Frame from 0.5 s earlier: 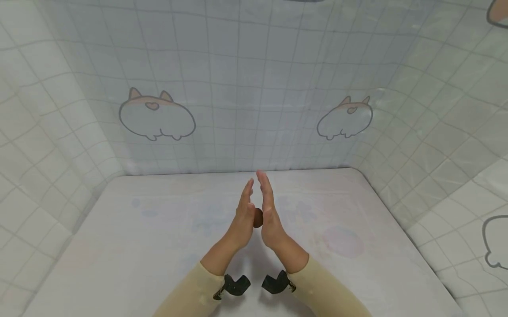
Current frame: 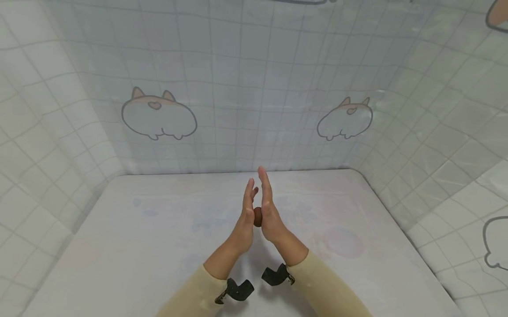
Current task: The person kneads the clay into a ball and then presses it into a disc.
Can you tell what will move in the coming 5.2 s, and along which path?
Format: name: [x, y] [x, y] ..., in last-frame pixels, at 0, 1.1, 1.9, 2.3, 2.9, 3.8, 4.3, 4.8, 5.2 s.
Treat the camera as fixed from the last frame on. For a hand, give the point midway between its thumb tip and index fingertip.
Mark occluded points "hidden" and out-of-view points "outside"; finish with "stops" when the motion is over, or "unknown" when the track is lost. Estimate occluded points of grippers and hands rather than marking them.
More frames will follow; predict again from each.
brown clay ball: [258, 217] [255, 222] [255, 220] [251, 219] [253, 219] [244, 220] [247, 223] [251, 223] [247, 217]
left hand: [243, 194] [244, 193] [239, 191] [236, 184] [240, 191] [225, 187] [233, 191] [240, 198] [230, 188]
right hand: [258, 186] [255, 196] [254, 192] [251, 200] [252, 187] [240, 199] [244, 202] [249, 190] [245, 190]

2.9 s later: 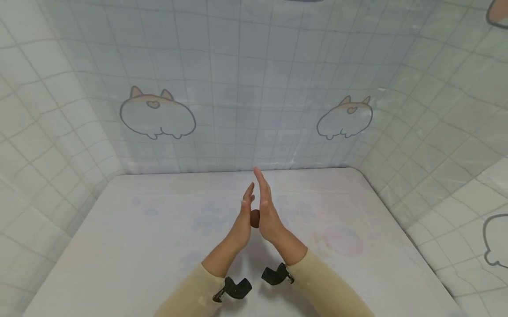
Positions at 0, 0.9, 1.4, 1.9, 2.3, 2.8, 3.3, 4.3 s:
brown clay ball: [255, 218] [245, 220] [249, 222] [252, 222] [248, 216] [245, 216] [253, 218] [246, 216]
left hand: [241, 191] [226, 187] [233, 190] [241, 198] [231, 187] [229, 179] [242, 190] [230, 181]
right hand: [254, 186] [241, 199] [245, 202] [251, 189] [246, 189] [241, 198] [250, 185] [242, 195]

